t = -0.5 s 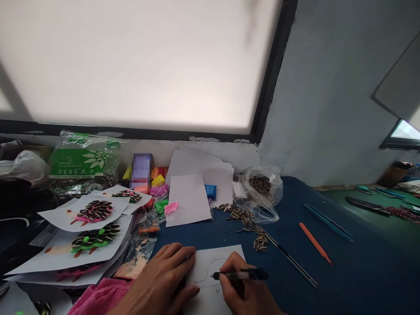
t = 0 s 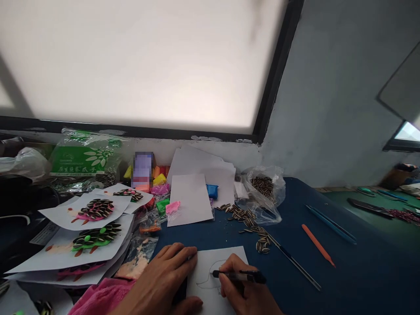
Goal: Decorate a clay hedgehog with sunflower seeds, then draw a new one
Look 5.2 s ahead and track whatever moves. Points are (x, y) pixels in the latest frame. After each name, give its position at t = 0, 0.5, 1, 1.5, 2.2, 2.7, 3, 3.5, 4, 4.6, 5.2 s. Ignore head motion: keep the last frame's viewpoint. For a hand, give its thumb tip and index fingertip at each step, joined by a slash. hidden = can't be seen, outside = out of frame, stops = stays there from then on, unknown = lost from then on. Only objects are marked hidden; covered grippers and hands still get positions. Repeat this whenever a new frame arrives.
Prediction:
black pen: (239, 276) (240, 276) (241, 282) (242, 281) (241, 274) (241, 274) (243, 274) (240, 280) (240, 280) (252, 276) (246, 277)
right hand: (218, 274)/(221, 283) (219, 273)/(223, 283) (217, 281)/(227, 290) (219, 282)/(228, 290) (222, 270)/(220, 277) (221, 272)/(222, 279) (224, 270)/(226, 281) (219, 282)/(221, 285) (219, 280)/(222, 285) (230, 270)/(233, 284) (226, 276)/(227, 283)

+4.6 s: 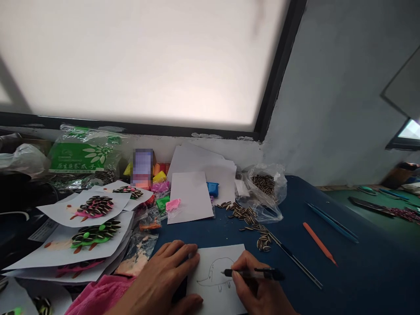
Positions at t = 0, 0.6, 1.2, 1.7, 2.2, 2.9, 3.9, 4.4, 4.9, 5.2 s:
right hand: (231, 268)/(234, 282) (227, 274)/(228, 281) (225, 276)/(228, 283) (227, 269)/(225, 273) (227, 271)/(225, 274) (227, 272)/(227, 278) (227, 266)/(229, 275) stops

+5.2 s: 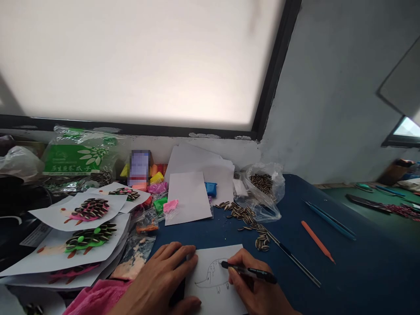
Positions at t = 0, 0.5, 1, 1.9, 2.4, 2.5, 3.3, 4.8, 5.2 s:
black pen: (248, 270) (251, 268) (250, 270) (254, 267) (256, 266) (255, 266) (258, 265) (249, 278) (251, 275)
right hand: (229, 266)/(230, 276) (231, 263)/(232, 274) (231, 264)/(233, 273) (234, 262)/(237, 272) (237, 260)/(239, 271) (235, 259)/(239, 271) (239, 260)/(242, 273) (233, 275)/(227, 276) (233, 274)/(228, 275)

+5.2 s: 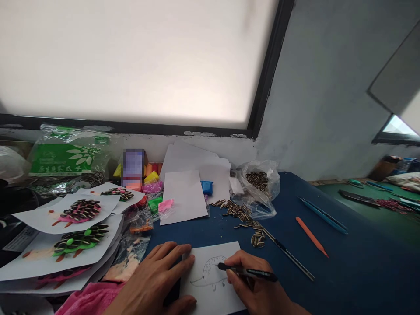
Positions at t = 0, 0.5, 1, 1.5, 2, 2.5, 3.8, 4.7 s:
black pen: (246, 271) (247, 272) (249, 269) (249, 266) (253, 264) (252, 265) (245, 282) (246, 273)
right hand: (229, 271)/(224, 272) (229, 270)/(226, 273) (230, 266)/(229, 273) (231, 265)/(232, 273) (235, 262)/(237, 271) (232, 262)/(235, 271) (227, 279)/(223, 282) (226, 272)/(226, 278)

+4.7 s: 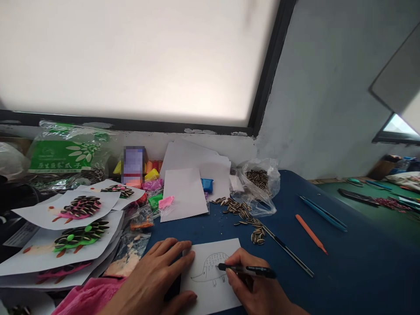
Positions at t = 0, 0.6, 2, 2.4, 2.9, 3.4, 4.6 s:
black pen: (246, 270) (246, 271) (253, 265) (251, 266) (254, 262) stops
right hand: (226, 268)/(226, 274) (227, 270)/(228, 275) (234, 262)/(234, 270) (232, 264)/(232, 272) (235, 260)/(235, 268) (234, 262)/(235, 270) (236, 263)/(238, 270)

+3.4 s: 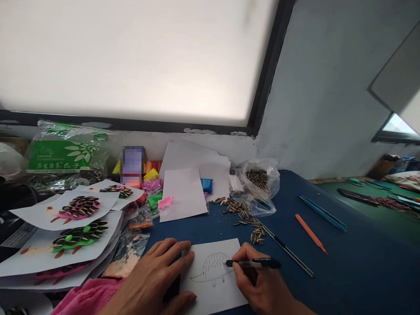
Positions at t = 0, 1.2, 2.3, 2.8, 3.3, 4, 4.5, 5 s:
black pen: (252, 263) (254, 263) (248, 282) (241, 281) (241, 285) (243, 276) (244, 277) (244, 281)
right hand: (234, 262)/(235, 270) (235, 264)/(238, 270) (226, 278)/(224, 279) (221, 278)/(219, 281) (223, 282)/(219, 282) (224, 274)/(223, 279) (224, 275)/(224, 280) (223, 282)/(224, 286)

